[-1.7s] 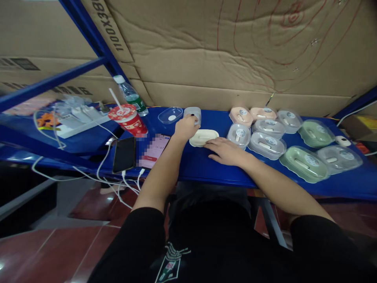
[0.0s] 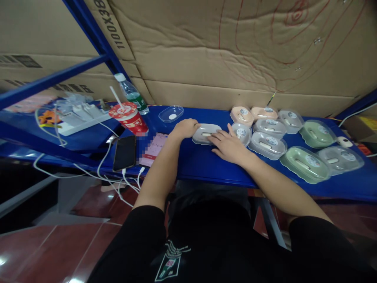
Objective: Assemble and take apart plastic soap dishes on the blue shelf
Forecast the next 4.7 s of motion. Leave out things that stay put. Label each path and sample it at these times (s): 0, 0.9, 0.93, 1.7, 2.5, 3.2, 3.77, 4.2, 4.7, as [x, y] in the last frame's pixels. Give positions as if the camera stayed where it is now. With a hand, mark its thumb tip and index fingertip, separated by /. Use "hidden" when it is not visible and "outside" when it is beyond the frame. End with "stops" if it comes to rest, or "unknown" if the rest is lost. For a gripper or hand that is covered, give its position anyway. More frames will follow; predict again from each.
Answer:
clear soap dish lid: [171, 114] [171, 114] [171, 114] [170, 114] [207, 102] [212, 124] [210, 130] [211, 130] [210, 125]
left hand: [199, 125]/[199, 128] [200, 124]/[200, 128] [201, 124]/[200, 128] [185, 117]/[180, 117] [200, 105]/[197, 97] [211, 137]/[210, 111] [207, 143]/[211, 121] [209, 142]/[212, 124] [213, 135]/[207, 119]
right hand: [213, 148]/[207, 138] [223, 139]/[215, 135] [223, 138]/[215, 136] [215, 147]/[211, 137] [216, 139]/[219, 116] [220, 130]/[223, 115] [221, 136]/[222, 134] [223, 136]/[221, 129] [219, 138]/[218, 126]

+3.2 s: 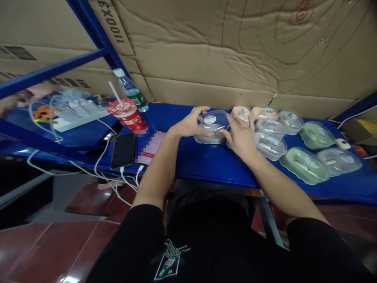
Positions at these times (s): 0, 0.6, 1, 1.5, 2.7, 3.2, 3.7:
gray soap dish base: [210, 137] [210, 137] [211, 137] [209, 131] [218, 127] [220, 125] [219, 124]
clear soap dish lid: [213, 123] [211, 129] [212, 129] [211, 124] [220, 115] [192, 107] [182, 107]
left hand: [212, 136]/[211, 110] [207, 142]/[211, 119] [210, 141]/[212, 123] [213, 134]/[208, 117] [216, 123]/[216, 111] [181, 98]/[189, 110] [187, 104]/[185, 108]
right hand: [221, 129]/[224, 115] [221, 135]/[223, 133] [224, 136]/[222, 128] [220, 137]/[219, 125] [216, 141]/[218, 118] [215, 144]/[215, 124] [214, 148]/[212, 130]

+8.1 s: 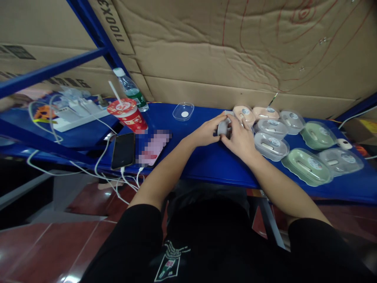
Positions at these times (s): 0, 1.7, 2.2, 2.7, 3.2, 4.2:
cream soap dish insert: hidden [210, 113] [205, 116] [214, 128] [217, 114] [217, 114]
gray soap dish base: [224, 127] [232, 111] [227, 116] [226, 114] [212, 101] [199, 113]
left hand: [221, 137]/[230, 115] [210, 118]/[207, 102] [210, 122]/[204, 110] [213, 115]/[213, 116] [212, 119]/[212, 120] [200, 123]/[195, 121]
right hand: [224, 135]/[226, 113] [227, 125]/[240, 101] [222, 129]/[232, 107] [221, 129]/[231, 108] [217, 138]/[218, 114] [202, 142]/[208, 124]

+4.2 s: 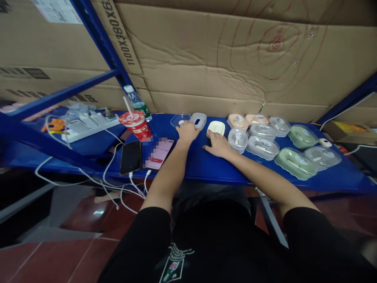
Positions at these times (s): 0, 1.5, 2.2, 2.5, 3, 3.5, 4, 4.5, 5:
clear soap dish lid: [238, 138] [227, 132] [224, 118] [181, 107] [182, 117] stops
gray soap dish base: [237, 143] [227, 140] [226, 142] [228, 141] [225, 140] [226, 140] [225, 119] [202, 110] [198, 116]
left hand: [200, 130]/[195, 128] [202, 127]/[196, 123] [217, 125]/[218, 122] [184, 118]/[186, 116] [183, 125]/[183, 124] [181, 125]/[183, 123] [218, 129]/[216, 125] [202, 122]/[204, 120] [199, 125]/[202, 123]
right hand: [203, 147]/[207, 131] [223, 138]/[224, 123] [222, 119]/[227, 105] [220, 133]/[224, 123] [218, 145]/[220, 129] [220, 142]/[220, 127] [226, 117]/[230, 109] [220, 133]/[223, 127] [223, 145]/[224, 141]

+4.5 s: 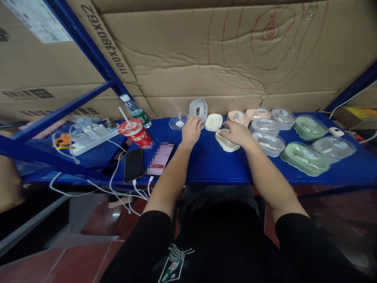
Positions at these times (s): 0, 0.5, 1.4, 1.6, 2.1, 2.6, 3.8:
cream soap dish insert: [227, 141] [225, 140] [219, 141] [219, 141] [219, 141] [219, 140] [214, 119]
right hand: [219, 132]/[222, 125] [224, 144]/[224, 140] [213, 147]/[210, 140] [213, 148]/[211, 139] [215, 151]/[212, 140] [224, 154]/[222, 150] [216, 128]/[212, 124]

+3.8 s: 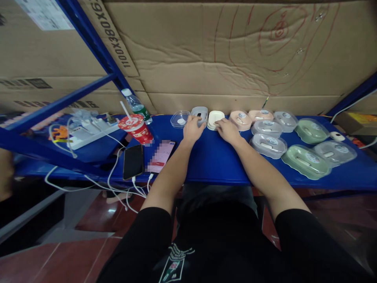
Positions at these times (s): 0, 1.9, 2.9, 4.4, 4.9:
clear soap dish lid: [241, 118] [221, 108] [180, 117] stops
peach soap dish base: [240, 122] [240, 122] [236, 121] [233, 108] [229, 108]
left hand: [204, 124]/[201, 120] [212, 123]/[216, 123] [185, 123]/[181, 118] [214, 127]/[217, 125] [215, 126]/[215, 121]
right hand: [218, 128]/[214, 123] [217, 115]/[222, 99] [231, 121]/[234, 116] [237, 108]/[230, 112] [233, 109]/[228, 112]

